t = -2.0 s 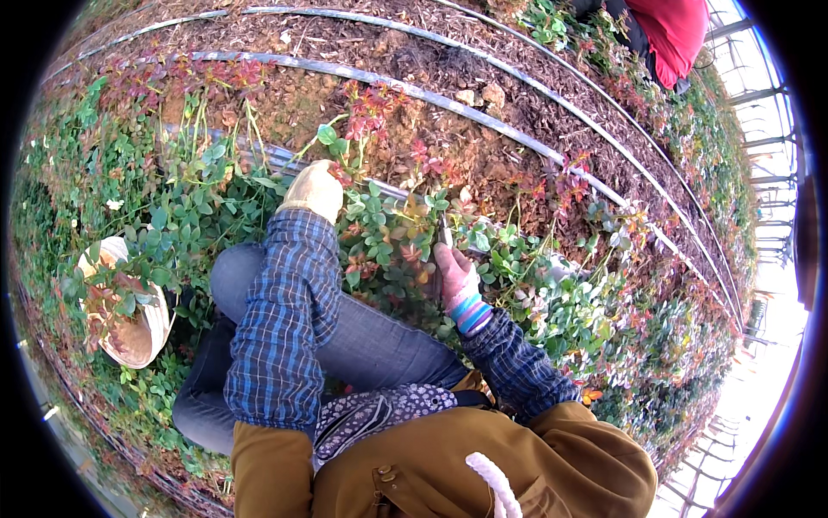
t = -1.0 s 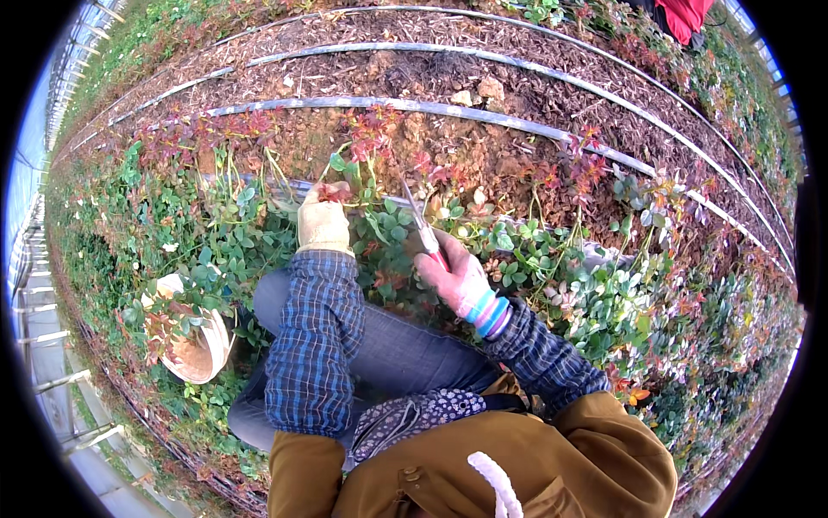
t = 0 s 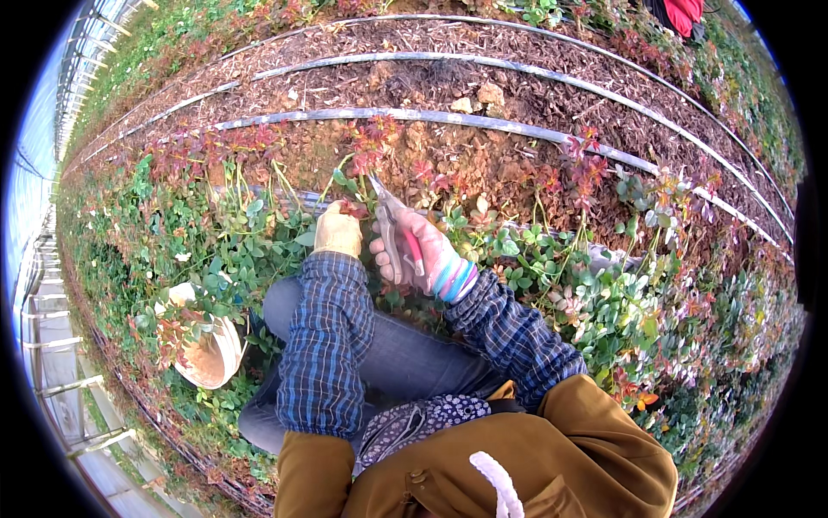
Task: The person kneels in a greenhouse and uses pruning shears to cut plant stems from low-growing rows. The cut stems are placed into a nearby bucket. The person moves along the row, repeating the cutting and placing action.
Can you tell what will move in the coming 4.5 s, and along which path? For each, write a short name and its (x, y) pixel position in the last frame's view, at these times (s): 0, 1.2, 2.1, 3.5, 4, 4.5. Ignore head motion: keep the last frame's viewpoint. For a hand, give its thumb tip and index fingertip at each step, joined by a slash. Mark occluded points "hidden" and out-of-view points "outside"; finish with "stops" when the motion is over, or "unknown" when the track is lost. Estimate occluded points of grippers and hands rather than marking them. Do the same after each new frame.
red-handled pruning shears: (392, 227) (395, 203) (399, 198) (393, 189) (403, 207) (402, 197)
bunch of reddish shoot cuttings: (353, 210) (363, 190) hidden hidden hidden hidden
left hand: (350, 214)/(349, 204) (356, 199)/(356, 194) (361, 196)/(364, 192) stops
right hand: (402, 210)/(375, 227) (389, 205)/(392, 213) (384, 215)/(405, 206) (376, 207)/(397, 210) (397, 203)/(395, 213) (392, 219)/(415, 207)

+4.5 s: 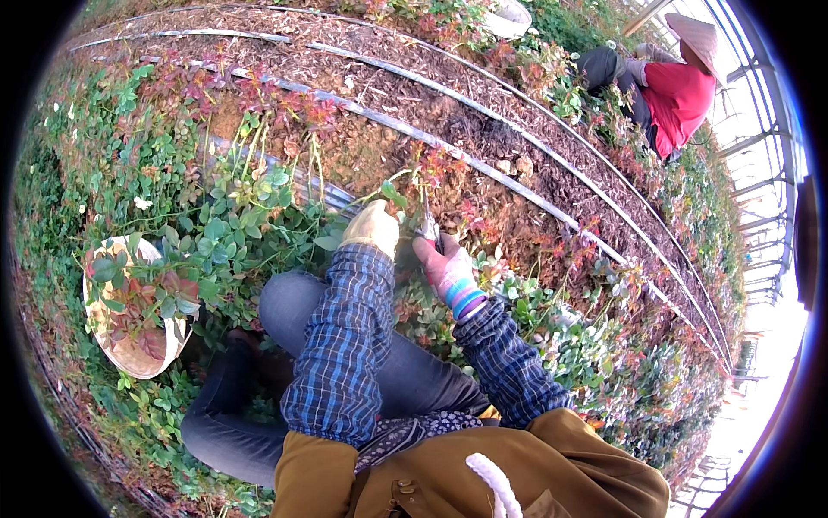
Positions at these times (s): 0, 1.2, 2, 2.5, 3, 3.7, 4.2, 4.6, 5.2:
red-handled pruning shears: (427, 225) (429, 224) (402, 254) (408, 281) (404, 273) (475, 236) hidden hidden hidden
bunch of reddish shoot cuttings: hidden hidden (372, 195) (381, 164) hidden hidden hidden hidden hidden
left hand: (388, 217)/(382, 211) (384, 217)/(381, 210) (384, 196)/(384, 188) (384, 154)/(385, 158) (403, 179)/(399, 189) (397, 168)/(387, 170) (383, 217)/(386, 214) (377, 221)/(384, 220) (379, 214)/(387, 214)
right hand: (418, 243)/(430, 238) (415, 241)/(437, 234) (406, 282)/(399, 274) (410, 306)/(410, 289) (406, 295)/(405, 277) (488, 263)/(484, 217) (430, 121)/(425, 115) (410, 116)/(409, 109) (399, 146)/(409, 134)

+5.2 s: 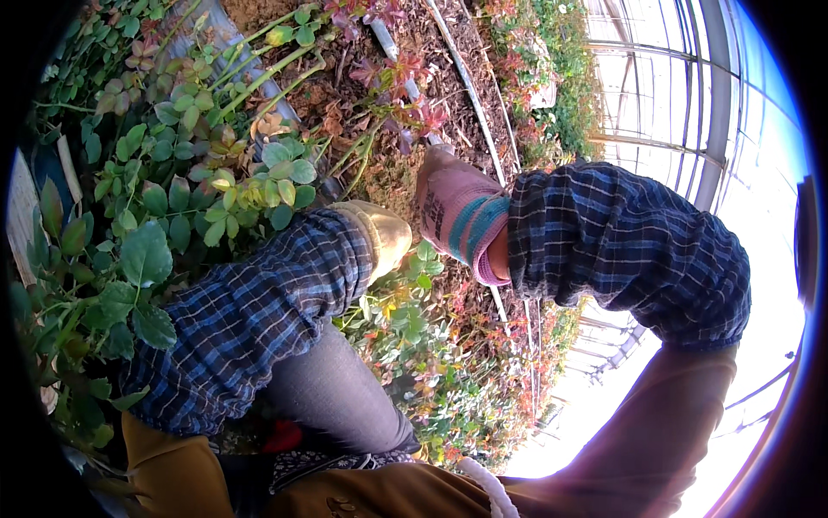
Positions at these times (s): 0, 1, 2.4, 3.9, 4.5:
red-handled pruning shears: hidden hidden (482, 221) (538, 229) (418, 290)
bunch of reddish shoot cuttings: hidden hidden hidden (377, 236) (392, 202)
left hand: (381, 255)/(382, 252) (374, 252)/(370, 247) (377, 250)/(374, 243) (373, 242)/(370, 230) (402, 216)/(402, 191)
right hand: (444, 194)/(463, 191) (487, 203)/(491, 201) (497, 226)/(519, 233) (547, 259)/(523, 234) (440, 280)/(410, 280)

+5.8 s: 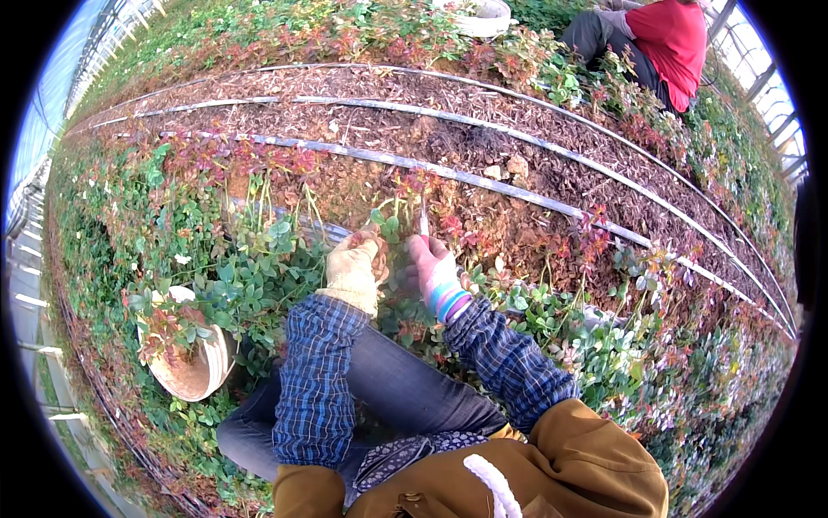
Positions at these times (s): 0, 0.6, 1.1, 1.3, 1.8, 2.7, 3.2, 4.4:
red-handled pruning shears: (422, 225) (391, 272) (337, 253) (327, 236) (320, 216) (312, 214) (334, 200) (272, 270)
bunch of reddish shoot cuttings: (375, 253) (355, 245) (188, 267) hidden hidden (182, 308) (207, 317) (233, 281)
left hand: (376, 236)/(376, 227) (337, 228)/(347, 221) (192, 253)/(193, 244) (222, 295)/(228, 292) (352, 312)/(353, 314) (183, 294)/(192, 293) (208, 309)/(218, 304) (224, 264)/(232, 269)
right hand: (412, 236)/(413, 239) (410, 280)/(383, 289) (350, 268)/(343, 275) (329, 237)/(330, 248) (322, 207)/(321, 230) (316, 193)/(303, 208) (329, 211)/(344, 210) (282, 291)/(276, 256)

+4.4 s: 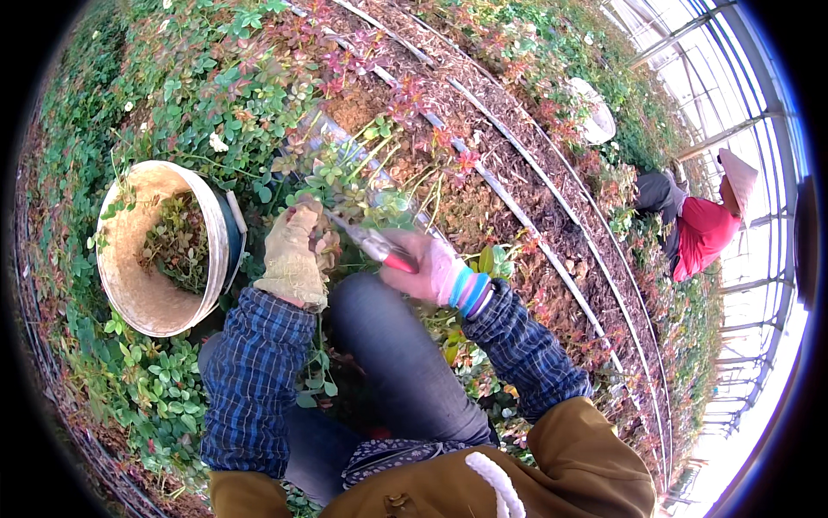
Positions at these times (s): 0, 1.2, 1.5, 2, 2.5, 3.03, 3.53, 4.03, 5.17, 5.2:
red-handled pruning shears: (375, 245) (475, 214) (492, 207) (489, 152) (491, 150) (478, 136) (477, 135) (474, 139) (458, 143) (457, 142)
bunch of reddish shoot cuttings: (310, 227) (298, 242) (294, 245) (324, 253) (327, 254) (326, 254) (327, 254) (325, 254) (318, 255) (317, 255)
left hand: (315, 201)/(313, 209) (305, 213)/(299, 202) (301, 220)/(300, 208) (337, 232)/(333, 213) (336, 233)/(334, 214) (334, 229)/(335, 213) (331, 227)/(331, 211) (326, 228)/(327, 208) (318, 221)/(324, 207) (317, 221)/(322, 207)
right hand: (384, 277)/(381, 230) (483, 234)/(473, 231) (504, 224)/(489, 219) (495, 157)/(491, 160) (498, 151)/(494, 154) (472, 136)/(490, 140) (470, 133)/(484, 145) (462, 141)/(479, 146) (475, 159)/(464, 149) (470, 160)/(464, 148)

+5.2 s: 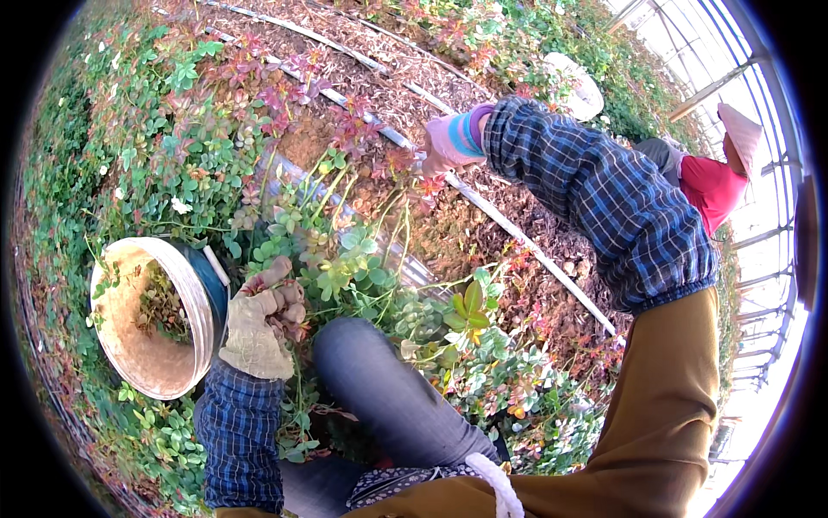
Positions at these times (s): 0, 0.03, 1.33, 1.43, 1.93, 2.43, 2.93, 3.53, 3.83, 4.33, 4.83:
red-handled pruning shears: (424, 158) (423, 158) (420, 227) (414, 224) (412, 235) (415, 244) (418, 223) (339, 279) (349, 301) (402, 244) (407, 220)
bunch of reddish shoot cuttings: (285, 317) (284, 318) (231, 328) (230, 337) (260, 346) (295, 364) (265, 368) (267, 341) (266, 296) (231, 255) (265, 280)
left hand: (276, 285)/(283, 265) (275, 285)/(282, 265) (234, 302)/(232, 275) (231, 318)/(229, 290) (269, 320)/(263, 302) (301, 342)/(299, 320) (262, 352)/(262, 321) (257, 304)/(263, 302) (258, 261)/(258, 273) (232, 243)/(229, 215) (267, 268)/(264, 244)
right hand: (445, 174)/(432, 164) (440, 176)/(433, 162) (422, 235)/(405, 239) (413, 236)/(399, 234) (411, 249)/(405, 248) (417, 256)/(403, 251) (423, 217)/(409, 228) (360, 317)/(349, 269) (372, 341)/(357, 285) (398, 267)/(389, 258) (396, 229)/(402, 232)

